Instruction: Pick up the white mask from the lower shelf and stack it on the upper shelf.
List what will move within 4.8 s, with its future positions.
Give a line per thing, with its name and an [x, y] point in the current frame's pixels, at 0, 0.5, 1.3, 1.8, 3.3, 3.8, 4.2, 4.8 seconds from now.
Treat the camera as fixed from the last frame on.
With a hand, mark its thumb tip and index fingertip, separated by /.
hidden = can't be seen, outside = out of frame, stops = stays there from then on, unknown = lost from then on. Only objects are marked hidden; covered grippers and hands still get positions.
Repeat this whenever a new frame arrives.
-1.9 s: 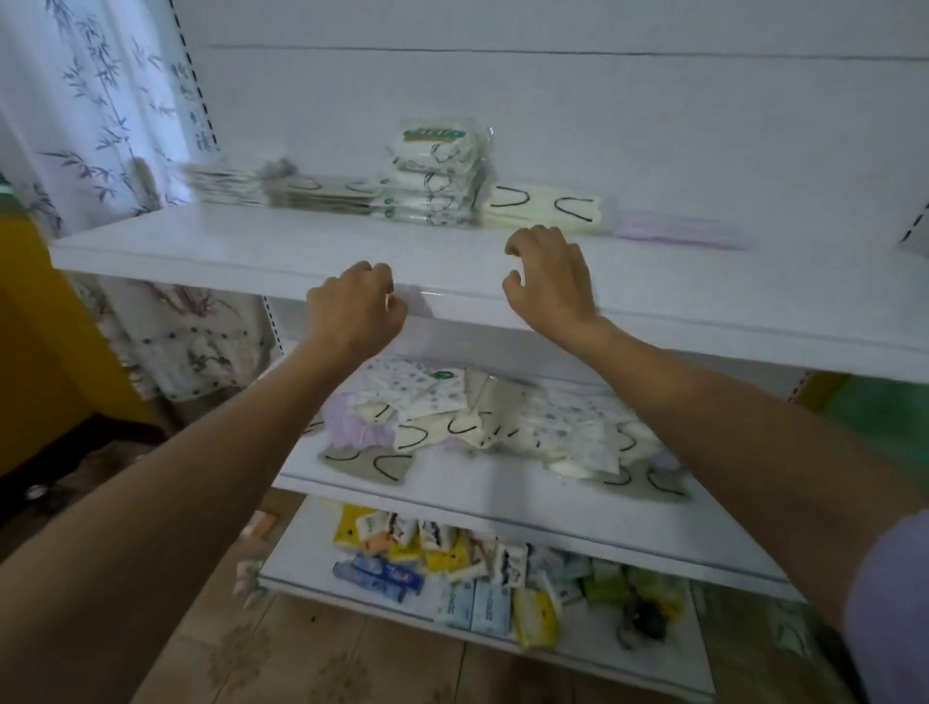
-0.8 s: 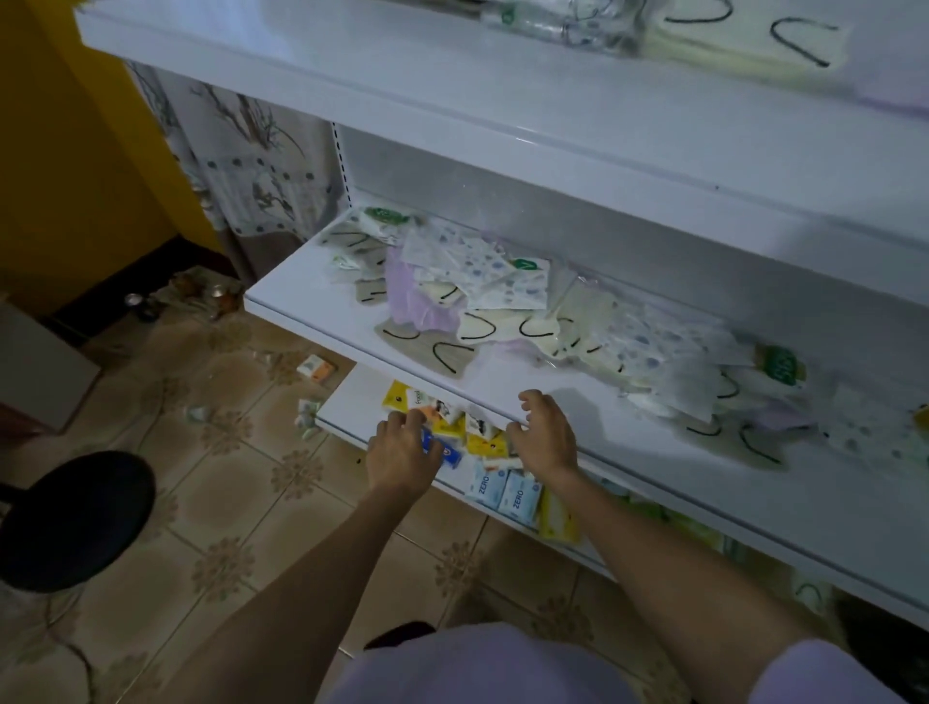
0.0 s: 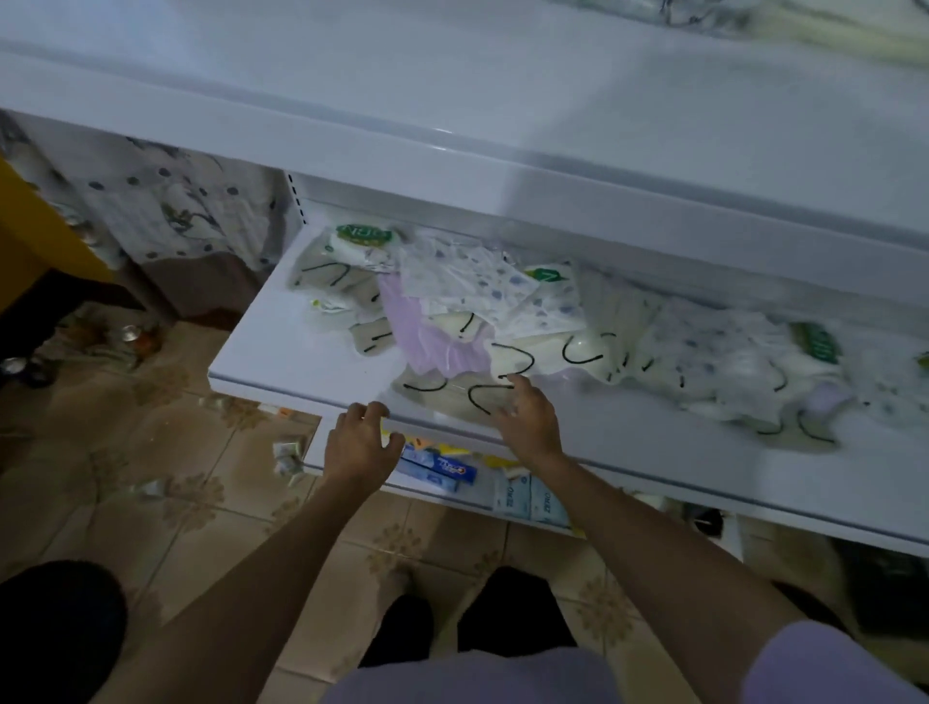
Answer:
white patterned mask in clear wrapper: [486, 286] [486, 286] [476, 287] [471, 298] [446, 348] [448, 346] [462, 385] [471, 382]
left hand: [393, 437]/[377, 419] [398, 316]/[383, 311] [441, 298]/[420, 293] [426, 261]/[432, 273] [440, 375]/[423, 373] [397, 370]/[394, 366] [408, 386]/[407, 375] [422, 389]/[411, 353]
right hand: [496, 409]/[508, 376] [550, 325]/[577, 307] [509, 293]/[541, 280] [508, 323]/[513, 300] [480, 318]/[461, 295] [490, 344]/[499, 342] [519, 389]/[515, 377] [534, 400]/[536, 403]

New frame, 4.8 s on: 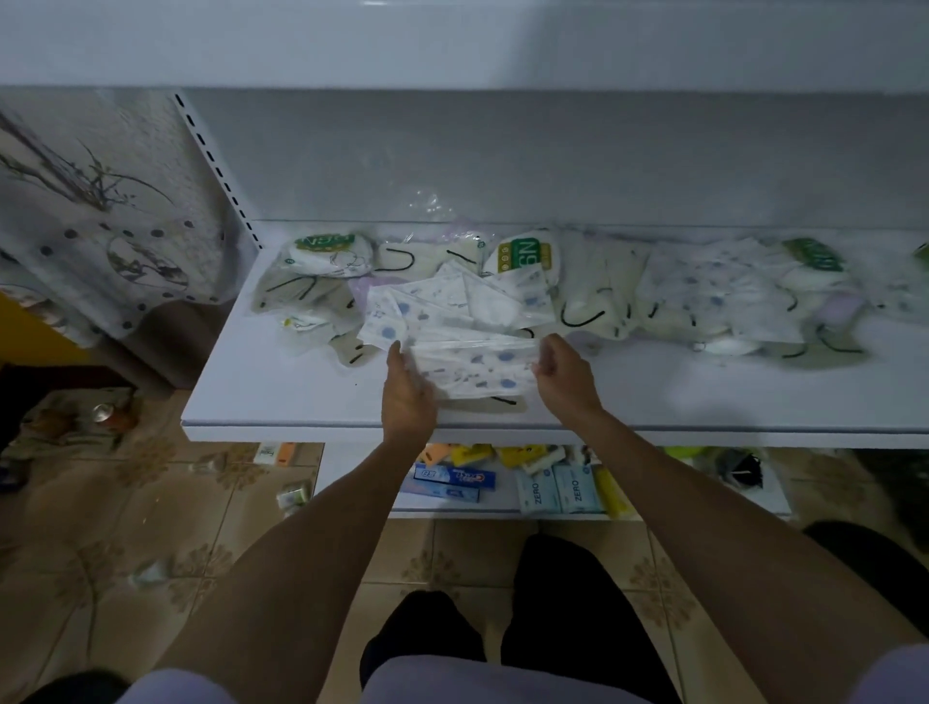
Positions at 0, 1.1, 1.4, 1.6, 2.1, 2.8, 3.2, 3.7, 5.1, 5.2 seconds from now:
white patterned mask in clear wrapper: [473, 364] outside outside outside outside outside outside outside hidden hidden
left hand: [422, 384]/[401, 348] [723, 238]/[738, 270] [812, 6]/[831, 63] outside outside outside outside outside [718, 366]/[723, 345] [709, 352]/[714, 334]
right hand: [545, 369]/[550, 369] outside outside outside outside outside outside outside outside [924, 378]/outside

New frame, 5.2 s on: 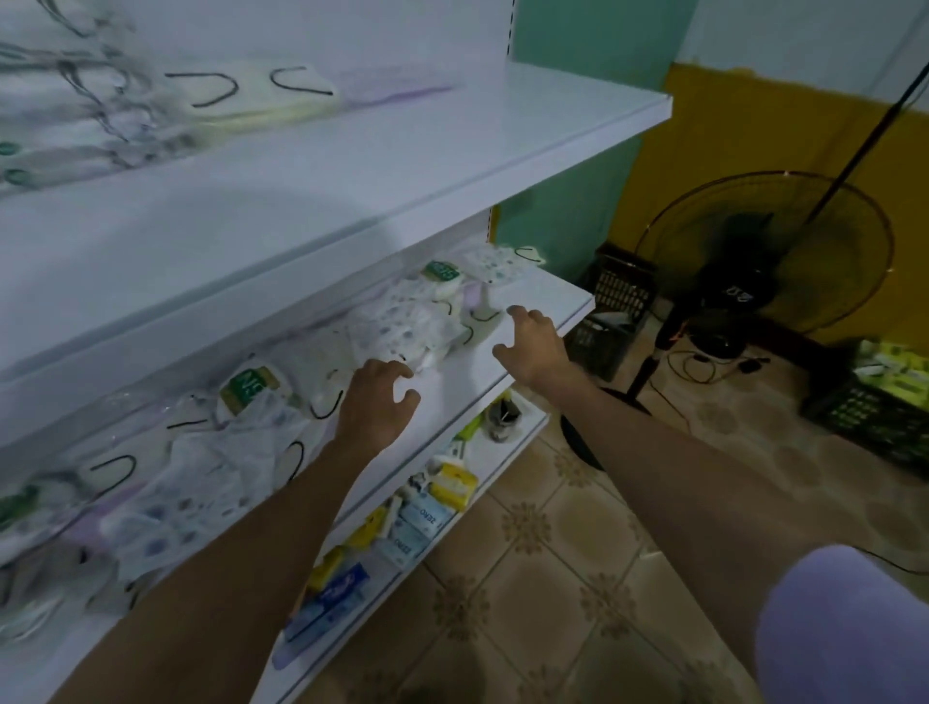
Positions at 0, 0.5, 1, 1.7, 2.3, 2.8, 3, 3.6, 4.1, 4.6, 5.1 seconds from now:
white patterned mask in clear wrapper: [402, 322] [402, 322] [402, 322] [396, 324] [386, 331] [393, 322] [390, 317] [377, 324] [331, 531] hidden hidden
left hand: [408, 392]/[404, 378] [391, 364]/[379, 357] [389, 337]/[369, 337] [369, 334]/[353, 340] [378, 345]/[351, 353] [386, 341]/[377, 338] [381, 331]/[358, 333] [375, 353]/[365, 353] [471, 617]/[425, 664] unknown
right hand: [497, 344]/[513, 311] [480, 310]/[488, 283] [458, 274]/[456, 263] [410, 296]/[414, 282] [412, 313]/[411, 302] [432, 306]/[420, 291] [422, 302]/[418, 290] [417, 293]/[422, 287] [422, 405]/[367, 394] unknown

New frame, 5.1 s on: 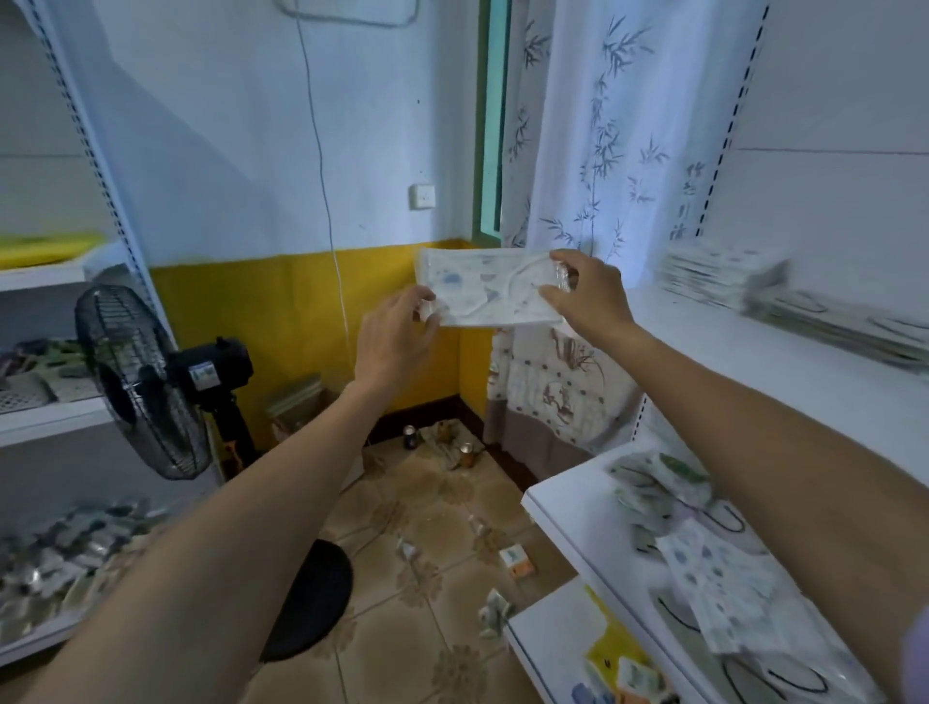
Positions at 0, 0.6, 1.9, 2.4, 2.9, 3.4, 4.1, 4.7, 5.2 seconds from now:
white patterned mask in clear wrapper: [491, 287] [607, 239] [728, 249] stops
left hand: [435, 311]/[430, 295] [557, 237]/[557, 225] [682, 242]/[688, 238] [732, 235]/[747, 230] [783, 485]/[826, 483] outside outside outside outside
right hand: [539, 286]/[550, 252] [636, 242]/[652, 227] [752, 259]/[767, 255] [794, 282]/[845, 260] outside outside outside outside outside

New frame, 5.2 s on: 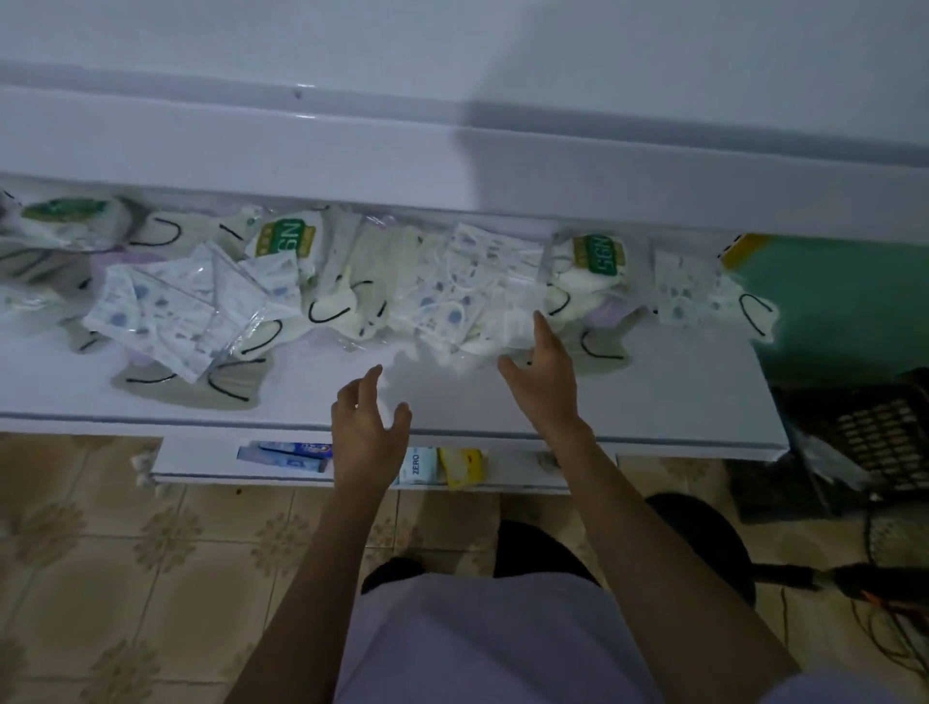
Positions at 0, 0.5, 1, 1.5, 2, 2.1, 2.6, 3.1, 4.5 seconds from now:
white patterned mask in clear wrapper: [453, 295] [453, 295] [431, 301] [428, 303] [407, 321] [396, 351] [368, 371] outside hidden
left hand: [401, 406]/[377, 371] [417, 333]/[386, 339] [395, 344]/[393, 350] [409, 342]/[396, 336] [351, 361]/[350, 361] [342, 386]/[334, 382] [297, 404]/[305, 409] outside unknown
right hand: [500, 353]/[538, 310] [521, 291]/[531, 254] [507, 297]/[491, 291] [488, 281]/[487, 286] [473, 321]/[459, 296] [452, 350]/[441, 325] [423, 356]/[423, 350] [24, 376]/outside outside

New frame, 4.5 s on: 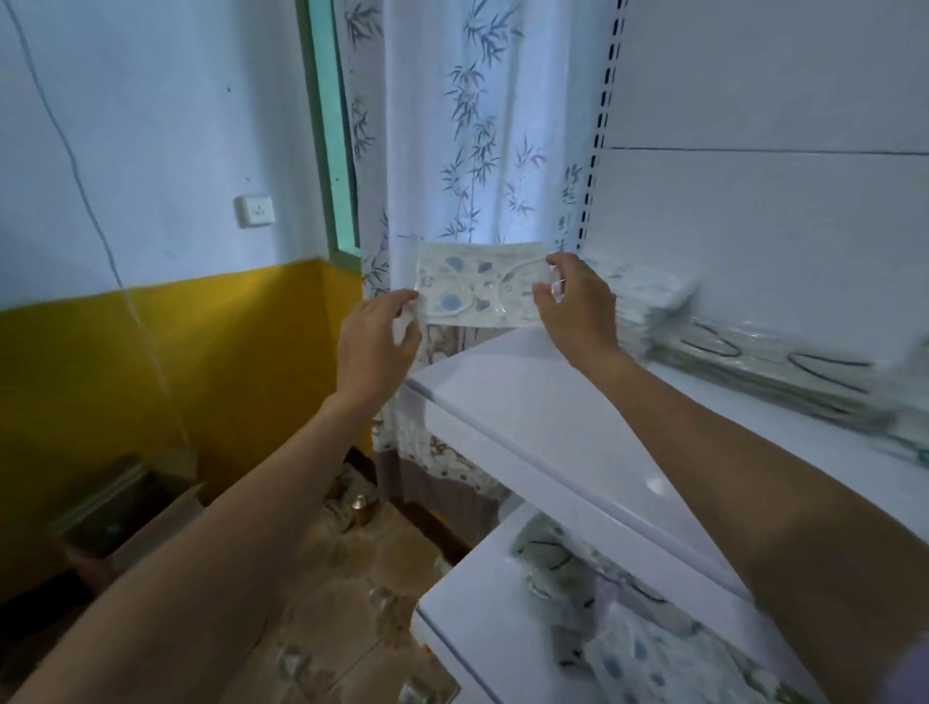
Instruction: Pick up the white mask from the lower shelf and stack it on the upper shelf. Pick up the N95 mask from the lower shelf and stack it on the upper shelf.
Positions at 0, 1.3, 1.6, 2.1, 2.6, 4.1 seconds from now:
white patterned mask in clear wrapper: [485, 284] [548, 255] [548, 255] hidden hidden hidden
left hand: [411, 319]/[411, 288] [558, 270]/[569, 243] [633, 301]/[653, 281] outside outside outside
right hand: [539, 282]/[546, 261] [668, 280]/[719, 259] [743, 349]/[811, 316] unknown

